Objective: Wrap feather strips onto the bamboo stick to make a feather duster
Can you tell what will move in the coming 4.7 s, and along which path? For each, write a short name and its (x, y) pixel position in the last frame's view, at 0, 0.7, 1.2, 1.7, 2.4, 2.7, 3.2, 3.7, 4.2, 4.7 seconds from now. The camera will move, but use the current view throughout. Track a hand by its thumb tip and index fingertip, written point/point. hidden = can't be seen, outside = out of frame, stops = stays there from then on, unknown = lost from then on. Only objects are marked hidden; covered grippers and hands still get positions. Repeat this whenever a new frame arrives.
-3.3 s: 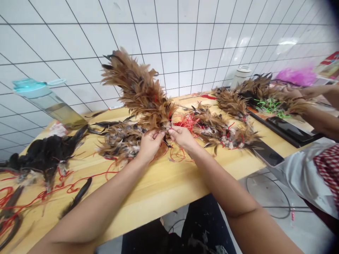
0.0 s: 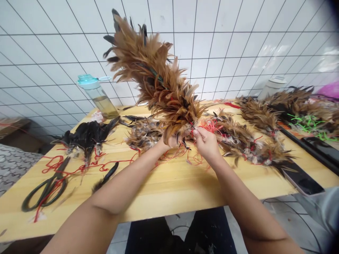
brown feather duster with black tip: (158, 79) (156, 97) (157, 100) (152, 98) (156, 88) (160, 81) (170, 83) (162, 89) (163, 85) (167, 90)
left hand: (188, 133)/(184, 126) (194, 138)/(197, 133) (193, 129)/(195, 128) (189, 130)/(191, 134) (190, 136)/(187, 148) (191, 139)/(190, 142) (189, 133)/(187, 142) unknown
right hand: (194, 131)/(192, 139) (196, 133)/(195, 135) (193, 133)/(194, 133) (190, 134)/(190, 135) (189, 139)/(187, 147) (190, 137)/(190, 145) (190, 131)/(189, 141) (186, 134)/(186, 145) (188, 133)/(189, 141) (187, 133)/(189, 142)

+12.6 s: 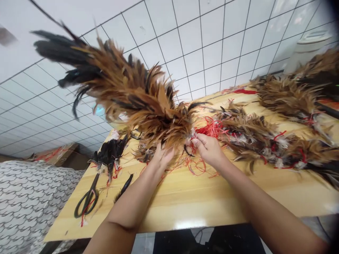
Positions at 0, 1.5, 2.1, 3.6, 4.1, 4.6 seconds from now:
brown feather duster with black tip: (130, 92) (152, 119) (147, 132) (130, 105) (151, 113) (155, 98)
left hand: (181, 136)/(182, 145) (197, 143)/(194, 141) (189, 134)/(192, 140) (177, 135)/(177, 143) (181, 140)/(181, 147) (189, 136)/(189, 143)
right hand: (193, 139)/(193, 146) (201, 135)/(204, 139) (192, 140)/(194, 142) (208, 152)/(198, 150) (192, 153)/(189, 149) (190, 150)/(189, 148)

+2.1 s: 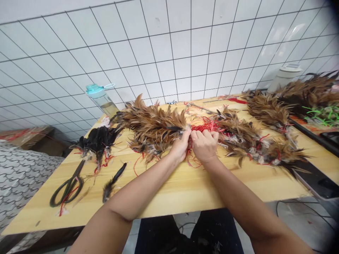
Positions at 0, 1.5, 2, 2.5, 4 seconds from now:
brown feather duster with black tip: (151, 121) (141, 90) (159, 103) (165, 89) (171, 82)
left hand: (193, 127)/(194, 134) (183, 127)/(179, 136) (184, 132)/(181, 140) (192, 130)/(189, 137) (194, 131)/(189, 142)
right hand: (193, 134)/(194, 137) (208, 145)/(198, 143) (191, 146)/(189, 143) (189, 144)/(189, 141) (191, 134)/(190, 140)

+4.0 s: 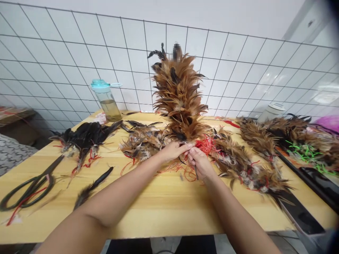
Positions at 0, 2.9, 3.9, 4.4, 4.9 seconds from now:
brown feather duster with black tip: (179, 95) (181, 112) (180, 99) (196, 98) (180, 107)
left hand: (192, 145)/(185, 155) (190, 148)/(186, 149) (183, 145)/(182, 143) unknown
right hand: (189, 148)/(186, 154) (183, 147)/(184, 158) (190, 139)/(190, 150) (198, 138)/(197, 146) (184, 143)/(180, 145)

